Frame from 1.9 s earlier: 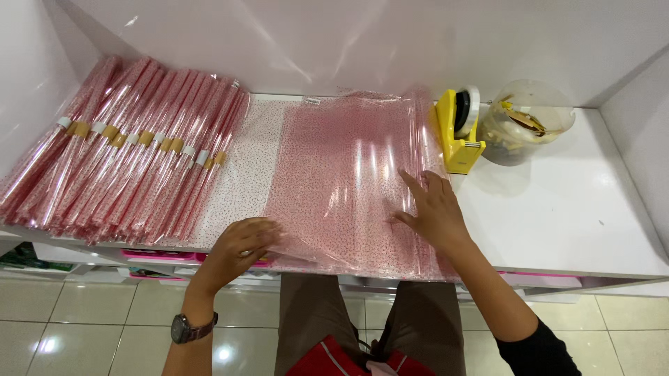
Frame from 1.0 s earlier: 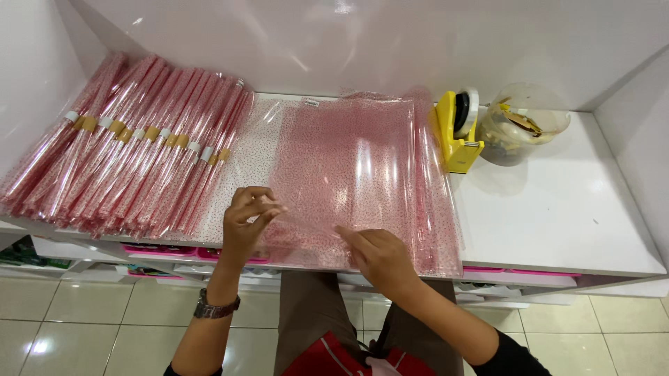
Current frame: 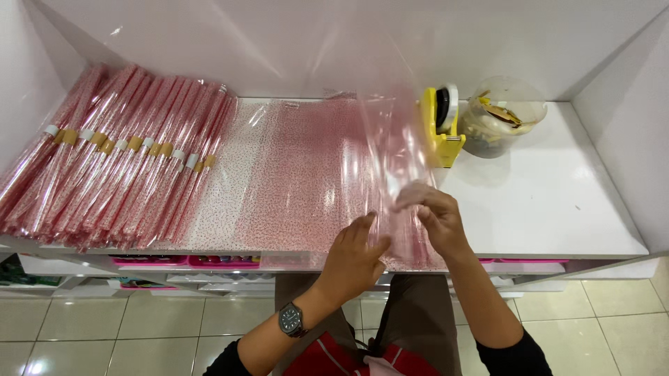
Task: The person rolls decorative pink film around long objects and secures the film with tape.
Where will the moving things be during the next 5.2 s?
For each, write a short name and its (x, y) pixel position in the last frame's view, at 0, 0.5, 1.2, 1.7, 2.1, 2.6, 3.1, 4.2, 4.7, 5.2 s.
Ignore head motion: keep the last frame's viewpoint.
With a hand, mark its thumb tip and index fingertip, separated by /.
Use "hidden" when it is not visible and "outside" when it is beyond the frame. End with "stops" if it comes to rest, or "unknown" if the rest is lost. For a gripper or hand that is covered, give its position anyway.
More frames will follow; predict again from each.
clear pink-dotted film sheet: (389, 151) (372, 166) (364, 169) (452, 162) (525, 143) (483, 171) (350, 192) (350, 187) stops
left hand: (379, 256)/(387, 241) (372, 247)/(379, 224) (375, 249)/(391, 227) (360, 265)/(392, 218) (407, 258)/(415, 222) (359, 231)/(373, 227) (342, 254)/(354, 248) (315, 234)/(315, 233) (314, 223)/(309, 228) (315, 210)/(327, 198)
right hand: (420, 209)/(394, 208) (395, 191)/(391, 157) (413, 190)/(405, 156) (517, 179)/(488, 135) (631, 149)/(612, 92) (537, 137)/(512, 82) (394, 133)/(367, 107) (409, 219)/(389, 202) (385, 204)/(382, 197) (386, 211)/(383, 204)

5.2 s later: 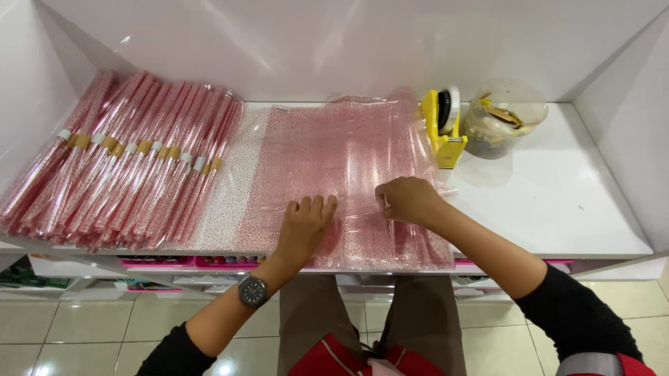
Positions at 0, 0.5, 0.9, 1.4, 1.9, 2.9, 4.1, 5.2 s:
clear pink-dotted film sheet: (353, 188) (354, 189) (351, 190) (348, 185) (346, 193) (351, 206) (355, 220) (353, 224)
left hand: (320, 211)/(331, 199) (319, 209)/(324, 203) (321, 230)/(324, 220) (310, 227)/(311, 213) (304, 218)/(310, 207) (311, 238)/(309, 223) (314, 237)/(309, 229) (326, 248)/(320, 236)
right hand: (389, 212)/(386, 205) (395, 210)/(391, 202) (395, 192)/(387, 193) (395, 186)/(388, 181) (396, 214)/(393, 208) (401, 215)/(398, 209) (401, 236)/(396, 221) (376, 233)/(381, 203)

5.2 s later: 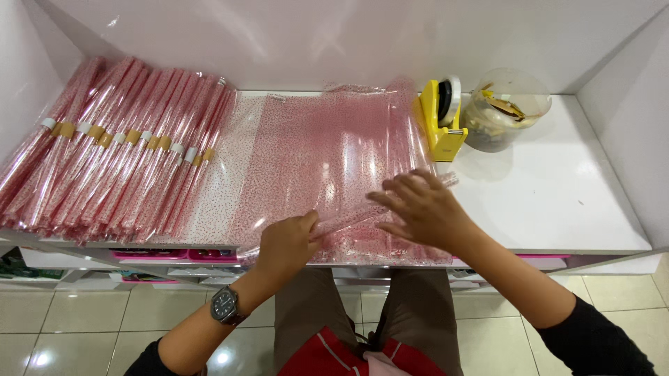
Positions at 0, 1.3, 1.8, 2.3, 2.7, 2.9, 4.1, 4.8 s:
clear pink-dotted film sheet: (348, 218) (349, 218) (347, 217) (349, 214) (349, 211) (344, 205) (352, 211) (350, 208)
left hand: (321, 243)/(315, 230) (316, 236)/(311, 224) (309, 223)/(311, 215) (320, 236)/(315, 218) (305, 210)/(310, 205) (298, 211)/(302, 208) (334, 232)/(330, 214) (327, 213)/(328, 200)
right hand: (372, 228)/(377, 197) (392, 220)/(382, 202) (389, 224)/(380, 206) (398, 206)/(388, 196) (391, 221)/(382, 190) (413, 175)/(414, 143) (398, 203)/(389, 197) (396, 217)/(388, 196)

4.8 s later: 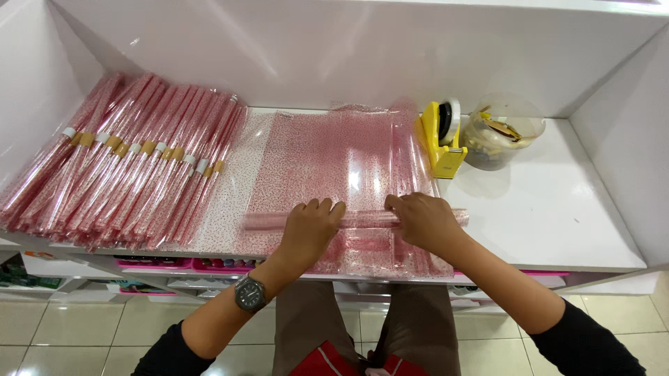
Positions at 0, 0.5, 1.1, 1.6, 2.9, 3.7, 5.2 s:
clear pink-dotted film sheet: (355, 219) (354, 183) (269, 100) (289, 103) (288, 106) (278, 103) (284, 106)
left hand: (333, 224)/(335, 211) (323, 195)/(323, 190) (308, 103)/(305, 110) (310, 99)/(308, 113) (293, 98)/(298, 101) (285, 99)/(292, 101) (289, 102)/(298, 116)
right hand: (400, 230)/(393, 209) (395, 205)/(393, 189) (380, 164)/(368, 159) (386, 152)/(370, 158) (401, 137)/(352, 163) (388, 153)/(365, 163) (382, 152)/(353, 162)

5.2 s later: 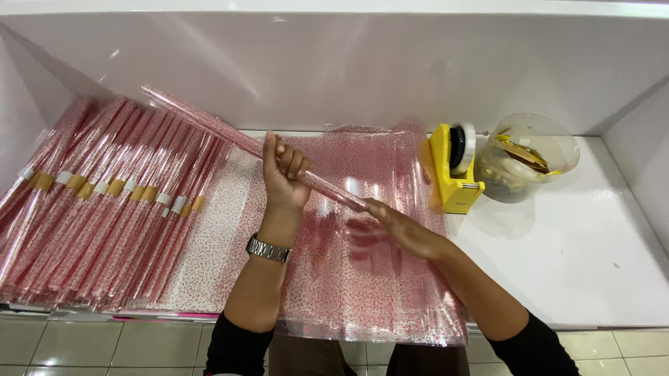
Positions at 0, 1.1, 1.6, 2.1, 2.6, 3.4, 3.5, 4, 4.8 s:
clear pink-dotted film sheet: (258, 149) (264, 151) (253, 151) (244, 160) (265, 167) (362, 201) (364, 194) (343, 151) (244, 163)
left hand: (267, 140)/(277, 156) (289, 141)/(290, 157) (274, 140)/(279, 159) (262, 146)/(276, 162) (275, 144)/(278, 167) (363, 185)/(347, 182) (360, 178)/(349, 171) (340, 161)/(361, 165) (226, 157)/(260, 166)
right hand: (374, 211)/(343, 211) (364, 215)/(361, 217) (389, 198)/(356, 201) (414, 171)/(368, 198) (374, 209)/(365, 205) (387, 205)/(363, 204) (390, 201)/(365, 196) (379, 199)/(370, 176) (367, 211)/(358, 201)

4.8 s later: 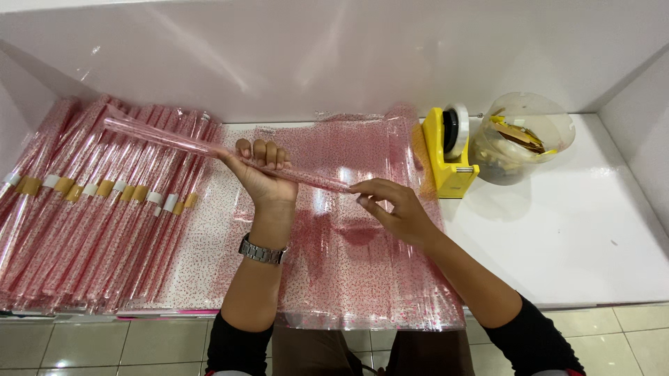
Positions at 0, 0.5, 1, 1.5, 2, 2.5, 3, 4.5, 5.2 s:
clear pink-dotted film sheet: (230, 156) (236, 151) (208, 137) (236, 143) (236, 151) (218, 146) (237, 146) (362, 184) (265, 127)
left hand: (211, 151)/(247, 159) (268, 148)/(294, 173) (257, 156)/(284, 178) (270, 140)/(285, 173) (274, 138)/(286, 171) (269, 161)/(286, 188) (280, 142)/(286, 168) (325, 147)/(314, 152) (274, 138)/(286, 135)
right hand: (360, 199)/(351, 189) (365, 191)/(360, 189) (362, 215)/(343, 193) (372, 197)/(355, 196) (378, 191)/(354, 185) (368, 217)/(354, 209) (372, 193)/(353, 190) (402, 194)/(369, 187) (365, 197)/(354, 165)

